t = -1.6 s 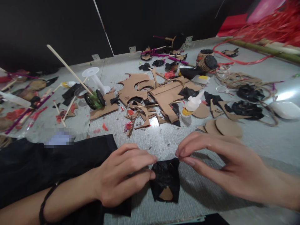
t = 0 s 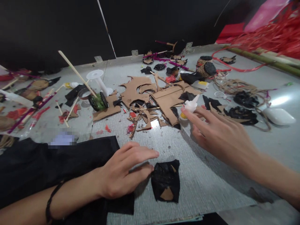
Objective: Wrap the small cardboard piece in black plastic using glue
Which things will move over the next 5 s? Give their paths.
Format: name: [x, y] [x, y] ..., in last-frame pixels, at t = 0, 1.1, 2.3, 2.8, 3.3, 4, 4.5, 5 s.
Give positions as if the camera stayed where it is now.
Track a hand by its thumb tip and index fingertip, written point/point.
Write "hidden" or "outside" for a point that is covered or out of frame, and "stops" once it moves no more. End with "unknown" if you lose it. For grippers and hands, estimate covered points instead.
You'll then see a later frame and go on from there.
white glue bottle with yellow label: [189, 108] hidden [188, 138] [192, 139] [192, 142] [191, 142] [191, 143] [189, 144]
left hand: [150, 166]/[155, 170] [149, 171]/[157, 174] [150, 167]/[158, 170] [151, 169]/[154, 169] [150, 168]/[156, 166] [148, 167]/[154, 167] [151, 168]/[154, 168] [156, 173]/[153, 170]

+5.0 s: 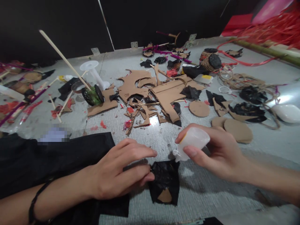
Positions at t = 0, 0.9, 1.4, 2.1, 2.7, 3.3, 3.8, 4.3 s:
white glue bottle with yellow label: [192, 142] [194, 141] [198, 142] [204, 147] [200, 145] [199, 156] [196, 140] [197, 139]
left hand: [152, 175]/[149, 171] [136, 175]/[141, 183] [137, 169]/[138, 180] [141, 166]/[137, 180] [143, 167]/[139, 179] [144, 169]/[141, 179] stops
right hand: [177, 148]/[183, 152] [180, 147]/[183, 152] [184, 150]/[185, 151] [206, 150]/[188, 151] [206, 146]/[183, 148] [179, 166]/[181, 148] [184, 153]/[189, 155] [181, 149]/[191, 149]

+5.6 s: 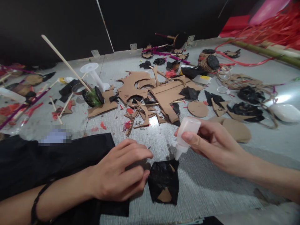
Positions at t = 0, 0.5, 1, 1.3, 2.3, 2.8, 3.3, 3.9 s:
white glue bottle with yellow label: [187, 134] [186, 134] [186, 134] [186, 135] [189, 133] [205, 125] [206, 109] [193, 99]
right hand: [180, 133]/[188, 143] [178, 134]/[184, 143] [178, 133]/[184, 142] [176, 137]/[184, 144] [180, 130]/[187, 142] [204, 120]/[190, 129] [205, 105]/[190, 108] [184, 107]/[191, 96]

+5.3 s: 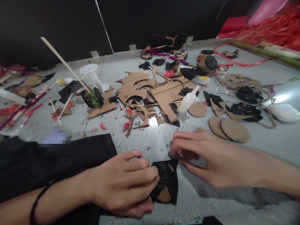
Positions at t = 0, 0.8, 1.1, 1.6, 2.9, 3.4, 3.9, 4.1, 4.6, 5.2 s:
left hand: [156, 203]/[158, 182] [156, 193]/[158, 180] [156, 195]/[159, 180] [155, 194]/[158, 180] [156, 194]/[159, 179] [156, 195]/[159, 180] [155, 196]/[158, 180] [155, 194]/[158, 180] [156, 195]/[158, 184] [157, 197]/[158, 186]
right hand: [181, 158]/[176, 161] [176, 161]/[177, 168] [175, 164]/[177, 171] [173, 165]/[175, 173] [176, 172]/[173, 180] [179, 180]/[170, 186] [178, 181]/[184, 191] [177, 182]/[184, 192] [178, 182]/[178, 189] [173, 187]/[173, 190]

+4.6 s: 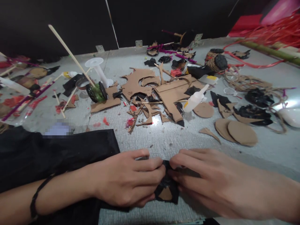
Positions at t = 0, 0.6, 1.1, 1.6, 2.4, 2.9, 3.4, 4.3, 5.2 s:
left hand: [159, 192]/[161, 181] [161, 195]/[160, 184] [158, 190]/[162, 178] [159, 192]/[162, 177] [158, 204]/[163, 177] [157, 213]/[164, 175] [156, 199]/[165, 175] [151, 173]/[155, 172] [153, 174]/[156, 168]
right hand: [183, 181]/[182, 188] [177, 185]/[176, 189] [178, 186]/[166, 184] [179, 189]/[171, 184] [181, 188]/[166, 181] stops

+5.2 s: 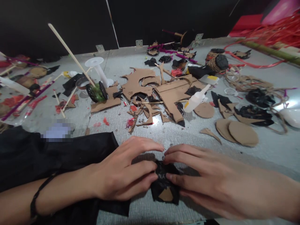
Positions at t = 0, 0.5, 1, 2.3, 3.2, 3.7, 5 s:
left hand: [154, 175]/[157, 169] [153, 173]/[155, 171] [152, 171]/[156, 173] [159, 191]/[151, 181] [160, 192]/[155, 179] [153, 174]/[158, 173] [153, 174]/[157, 175]
right hand: [182, 188]/[166, 182] [182, 188]/[167, 182] [182, 186]/[167, 181] [183, 188]/[168, 182] [182, 187]/[168, 180] [182, 187]/[166, 180] [180, 195]/[167, 180]

